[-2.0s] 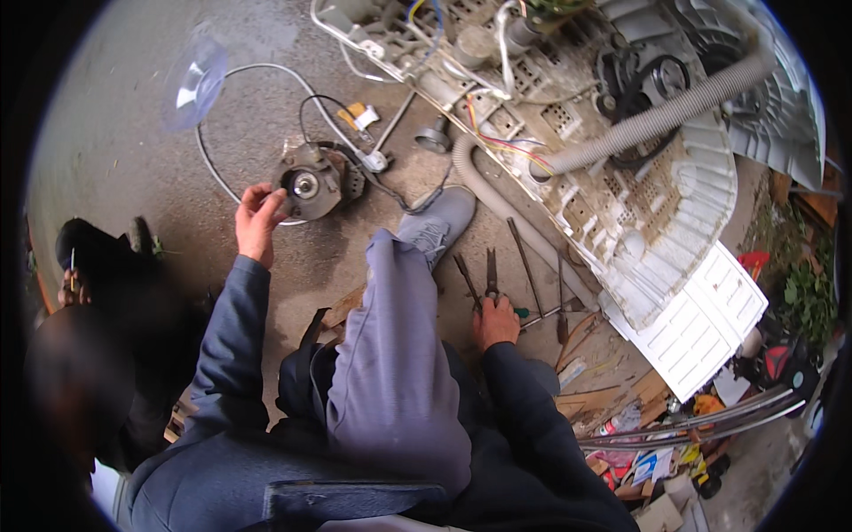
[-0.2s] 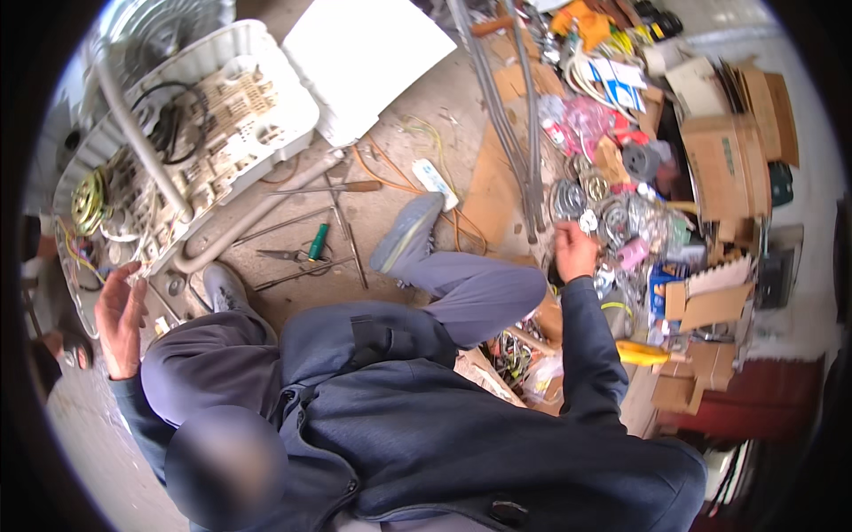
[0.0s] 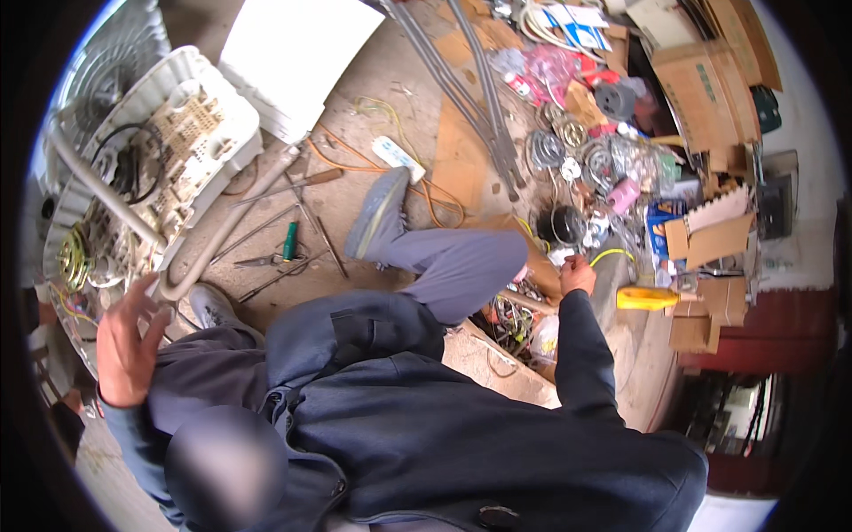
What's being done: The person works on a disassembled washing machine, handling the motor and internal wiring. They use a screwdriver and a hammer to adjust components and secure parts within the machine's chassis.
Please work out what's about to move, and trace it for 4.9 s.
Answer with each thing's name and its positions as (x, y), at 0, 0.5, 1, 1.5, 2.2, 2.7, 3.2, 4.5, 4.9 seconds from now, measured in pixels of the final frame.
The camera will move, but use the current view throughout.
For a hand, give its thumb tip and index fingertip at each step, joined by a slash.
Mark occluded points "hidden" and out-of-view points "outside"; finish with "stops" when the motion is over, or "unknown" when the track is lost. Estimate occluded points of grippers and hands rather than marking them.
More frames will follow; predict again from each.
claw hammer with wooden handle: (531, 303) (531, 303) (528, 279) (585, 247) (596, 203) (382, 162) (308, 258) (334, 260) (334, 260)
left hand: (152, 313)/(144, 276) (139, 340)/(134, 310) (159, 339)/(162, 312) (149, 341)/(151, 317) (147, 341)/(148, 317) (146, 341)/(145, 322) (140, 344)/(140, 329) (133, 373)/(133, 350) (139, 367)/(142, 348)
right hand: (565, 258)/(564, 255) (477, 307)/(487, 307) (509, 263)/(517, 260) (565, 247)/(574, 246) (551, 176)/(557, 179) (346, 172)/(352, 176) (301, 275)/(300, 268) (512, 326)/(517, 337) (533, 325)/(522, 330)

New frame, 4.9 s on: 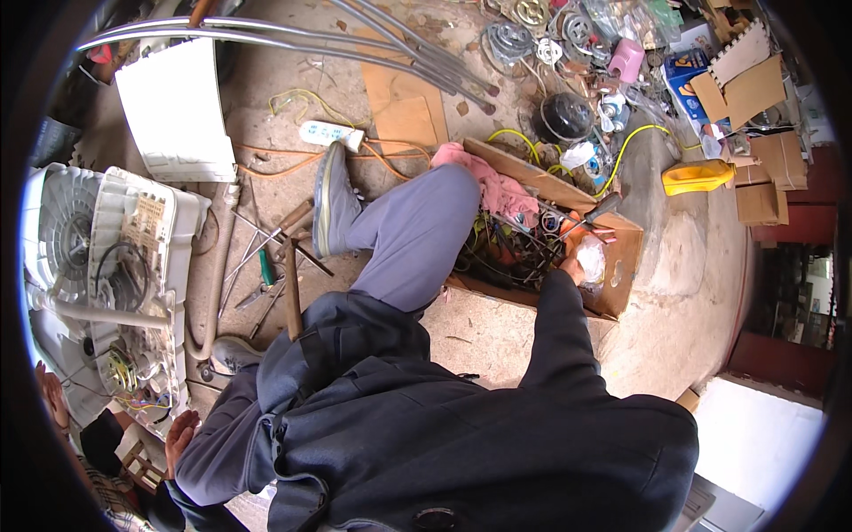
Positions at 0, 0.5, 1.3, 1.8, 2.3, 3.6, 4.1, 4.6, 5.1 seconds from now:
long black-handled screwdriver: (584, 218) (582, 219) (620, 143) (578, 235) (587, 214) (558, 160) (608, 96) hidden hidden
pink cloth: (490, 184) (490, 184) (490, 184) (490, 184) (490, 184) (526, 128) (575, 69) (470, 125) (457, 147)
right hand: (579, 247)/(569, 255) (566, 233)/(554, 231) (630, 133)/(628, 136) (578, 226)/(577, 226) (562, 226)/(568, 221) (564, 85)/(573, 90) (665, 52)/(687, 56) (503, 121)/(501, 101) (498, 224)/(502, 218)

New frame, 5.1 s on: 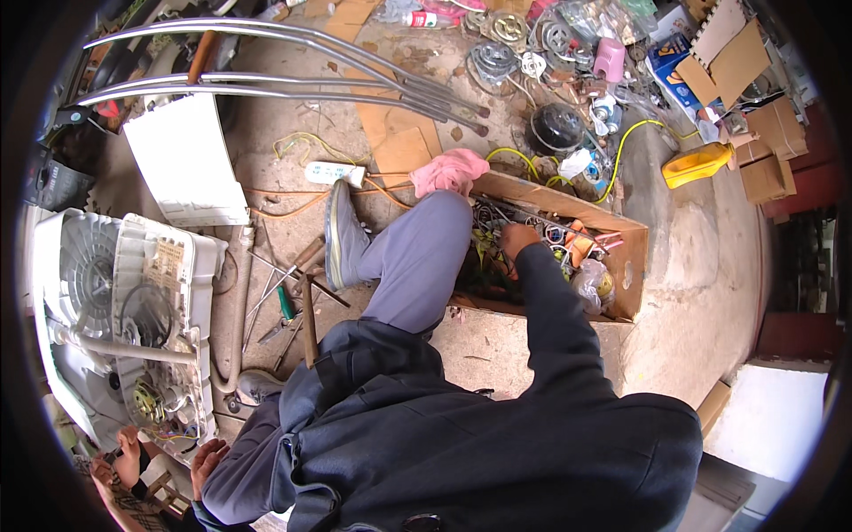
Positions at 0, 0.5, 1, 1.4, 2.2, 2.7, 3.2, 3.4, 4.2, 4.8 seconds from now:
pink cloth: (450, 172) (450, 172) (450, 172) (450, 172) (450, 172) (465, 182) (446, 172) stops
right hand: (499, 242)/(503, 235) (486, 257)/(499, 239) (492, 253)/(498, 235) (527, 236)/(530, 225) (487, 227)/(495, 225) (519, 192)/(522, 183) (515, 183)/(522, 187) (509, 179)/(509, 185) (472, 217)/(482, 199) (523, 116)/(557, 70)

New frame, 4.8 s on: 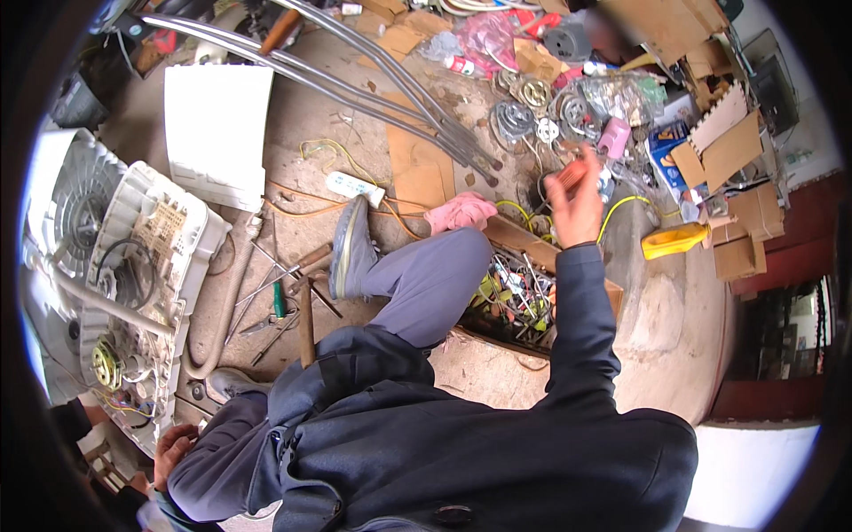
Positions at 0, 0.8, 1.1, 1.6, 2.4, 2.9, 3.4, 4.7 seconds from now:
claw hammer with wooden handle: (305, 315) (305, 315) (305, 315) (305, 315) (337, 288) (354, 274) (355, 276) (360, 270)
red-handled screwdriver: (564, 180) (212, 186) (147, 281) hidden (249, 505) (244, 498) (236, 460) (250, 497)
left hand: (186, 440)/(192, 429) (154, 449)/(150, 435) (148, 460)/(140, 433) (149, 485)/(125, 472) (246, 498)/(245, 503) (249, 492)/(240, 493) (240, 453)/(233, 458) (240, 490)/(250, 488)
right hand: (552, 179)/(587, 149) (217, 128)/(209, 128) (106, 219)/(109, 192) unknown

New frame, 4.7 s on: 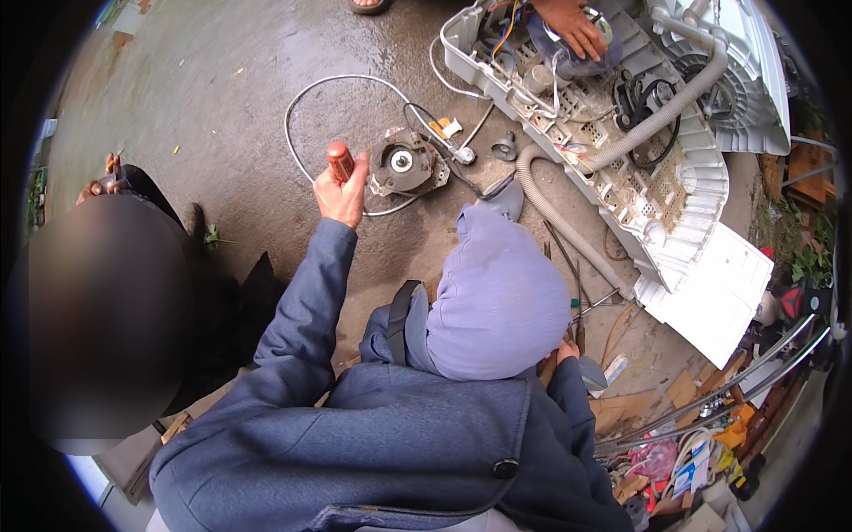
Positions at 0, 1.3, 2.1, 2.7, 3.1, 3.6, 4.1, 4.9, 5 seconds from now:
claw hammer with wooden handle: (550, 366) (553, 367) (665, 314) (406, 318) (417, 282) (409, 294) (342, 334) (330, 420) (314, 453)
red-handled screwdriver: (345, 168) (342, 178) (356, 201) (355, 185) (357, 184) (363, 187) (360, 180) (367, 172) (366, 171)
left hand: (361, 158)/(359, 172) (350, 162)/(353, 173) (370, 192)/(370, 195) (375, 178)/(374, 183) (379, 178)/(375, 179) (387, 179)/(385, 174) (375, 173)/(373, 182) (385, 169)/(380, 178) (384, 169)/(378, 179)
right hand: (553, 339)/(561, 337) (556, 338)/(562, 337) (651, 279)/(668, 220) (431, 206)/(432, 186) (438, 208)/(444, 193) (447, 223)/(447, 202) (411, 232)/(407, 208) (430, 203)/(412, 181) (417, 205)/(383, 181)

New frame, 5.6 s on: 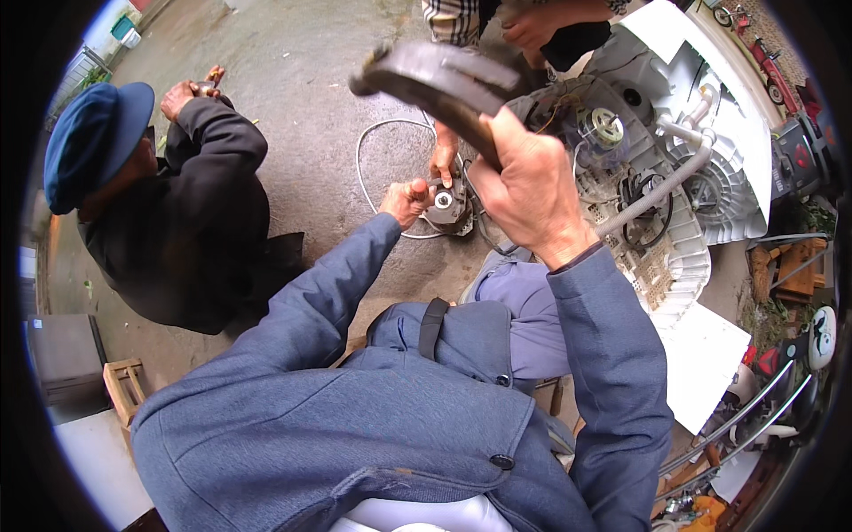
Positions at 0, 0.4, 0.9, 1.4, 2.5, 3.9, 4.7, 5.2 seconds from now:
claw hammer with wooden handle: (466, 117) (474, 175) (483, 186) (483, 186) (585, 200) (589, 209) stops
red-handled screwdriver: (419, 189) (427, 193) (431, 193) (436, 194) (421, 198) (446, 180) (450, 182) (454, 183)
left hand: (434, 194)/(427, 201) (441, 197)/(432, 202) (444, 195)/(437, 199) (446, 195)/(439, 201) (438, 196)/(439, 200) (463, 185)/(463, 187) (465, 187)/(464, 191) (470, 190)/(466, 191)
right hand: (482, 159)/(487, 135) (503, 198)/(508, 187) (505, 206)/(510, 193) (505, 206)/(505, 192) (597, 220)/(608, 208) (603, 229)/(609, 213) stops

